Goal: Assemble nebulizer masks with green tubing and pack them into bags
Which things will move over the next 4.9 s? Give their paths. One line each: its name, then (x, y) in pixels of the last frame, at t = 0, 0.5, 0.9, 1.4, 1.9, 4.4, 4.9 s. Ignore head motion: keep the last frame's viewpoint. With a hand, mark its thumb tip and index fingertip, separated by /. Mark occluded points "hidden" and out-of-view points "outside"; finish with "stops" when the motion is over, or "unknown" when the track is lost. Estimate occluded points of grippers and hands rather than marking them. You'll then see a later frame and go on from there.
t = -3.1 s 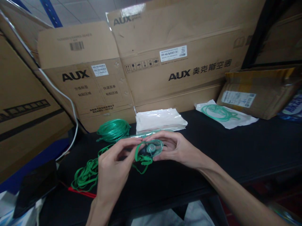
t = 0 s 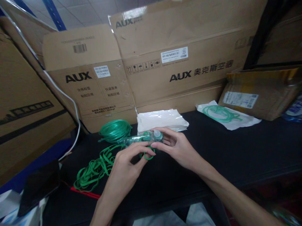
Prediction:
clear nebulizer mask with green strap: (151, 139) (166, 129) (162, 132) (161, 134) (162, 133) (194, 160) (189, 162)
coil of green tubing: hidden hidden hidden (113, 125) (109, 117) (173, 178) (168, 169)
left hand: (149, 153)/(155, 156) (122, 127)/(122, 126) (116, 122)/(112, 120) (109, 122)/(106, 119) (112, 107)/(107, 112) (155, 166)/(151, 153) (151, 166)/(147, 153)
right hand: (151, 147)/(150, 132) (165, 126)/(162, 125) (161, 129)/(157, 130) (158, 132)/(156, 133) (159, 131)/(159, 135) (183, 161)/(189, 165) (183, 166)/(185, 169)

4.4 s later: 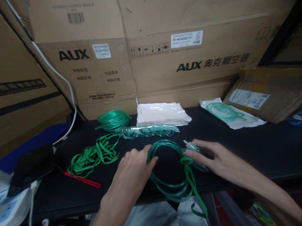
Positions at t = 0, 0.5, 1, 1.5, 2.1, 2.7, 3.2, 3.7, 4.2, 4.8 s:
clear nebulizer mask with green strap: (196, 155) (191, 157) (182, 155) (177, 150) (211, 180) (192, 146) (177, 136) (174, 140) (169, 141) (169, 140)
coil of green tubing: (170, 170) (165, 161) (165, 166) (164, 170) (167, 171) (163, 161) (162, 161) (162, 162) (164, 160) (165, 161)
left hand: (153, 158)/(149, 145) (148, 158)/(145, 144) (150, 151)/(147, 146) (144, 162)/(139, 160) (153, 147)/(152, 148) (150, 142)/(152, 140) (152, 137)/(156, 135) (155, 140)/(159, 140) (157, 138)/(160, 139) (152, 141)/(156, 138)
right hand: (184, 155)/(189, 160) (184, 161)/(185, 163) (176, 161)/(177, 161) (171, 154)/(171, 152) (213, 177)/(199, 184) (188, 153)/(182, 146) (170, 143)/(168, 140) (166, 147)/(166, 144) (162, 146)/(161, 144) (159, 143)/(160, 144)

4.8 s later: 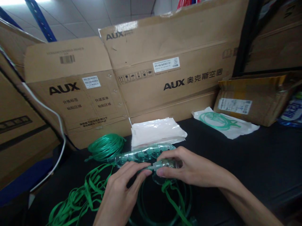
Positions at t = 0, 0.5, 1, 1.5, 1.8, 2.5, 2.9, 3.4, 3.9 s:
coil of green tubing: (164, 200) (164, 204) (163, 207) (162, 205) (163, 207) (164, 208) (163, 206) (163, 205) (163, 208)
left hand: (146, 172)/(151, 168) (146, 173)/(152, 172) (149, 173)/(151, 185) (148, 170)/(150, 168) (146, 172)/(152, 174) (145, 173)/(151, 176) (147, 168)/(151, 169) stops
right hand: (154, 176)/(156, 174) (157, 180)/(160, 179) (157, 183)/(154, 177) (155, 173)/(156, 173) (154, 177)/(161, 180) (158, 180)/(154, 179) (156, 178)/(151, 171) (155, 177)/(157, 175) (158, 173)/(151, 168)

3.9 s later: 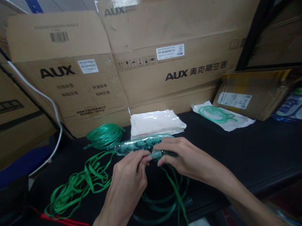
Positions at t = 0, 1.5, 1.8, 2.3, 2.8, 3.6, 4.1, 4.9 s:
clear nebulizer mask with green strap: (163, 156) (180, 158) (169, 142) (200, 151) (187, 149) (202, 141) stops
coil of green tubing: (163, 190) (196, 200) (193, 175) (190, 181) (193, 186) (210, 183) (211, 181) (209, 178)
left hand: (144, 156)/(151, 155) (166, 181)/(170, 177) (166, 162)/(167, 161) (189, 172)/(196, 175) (166, 158)/(163, 147) (188, 148)/(187, 149) (177, 121)/(170, 118) (175, 124)/(171, 119)
right hand: (158, 159)/(152, 155) (218, 203)/(204, 212) (210, 165)/(204, 176) (196, 167)/(197, 174) (194, 162)/(206, 174) (204, 150)/(196, 146) stops

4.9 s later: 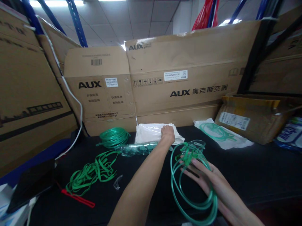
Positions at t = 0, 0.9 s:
clear nebulizer mask with green strap: (193, 152) (220, 175)
coil of green tubing: (193, 183) (207, 200)
white and clear packaging bag: (158, 133) (178, 152)
left hand: (175, 135)/(172, 131) (174, 146)/(177, 149)
right hand: (193, 157)/(187, 155) (223, 189)/(210, 177)

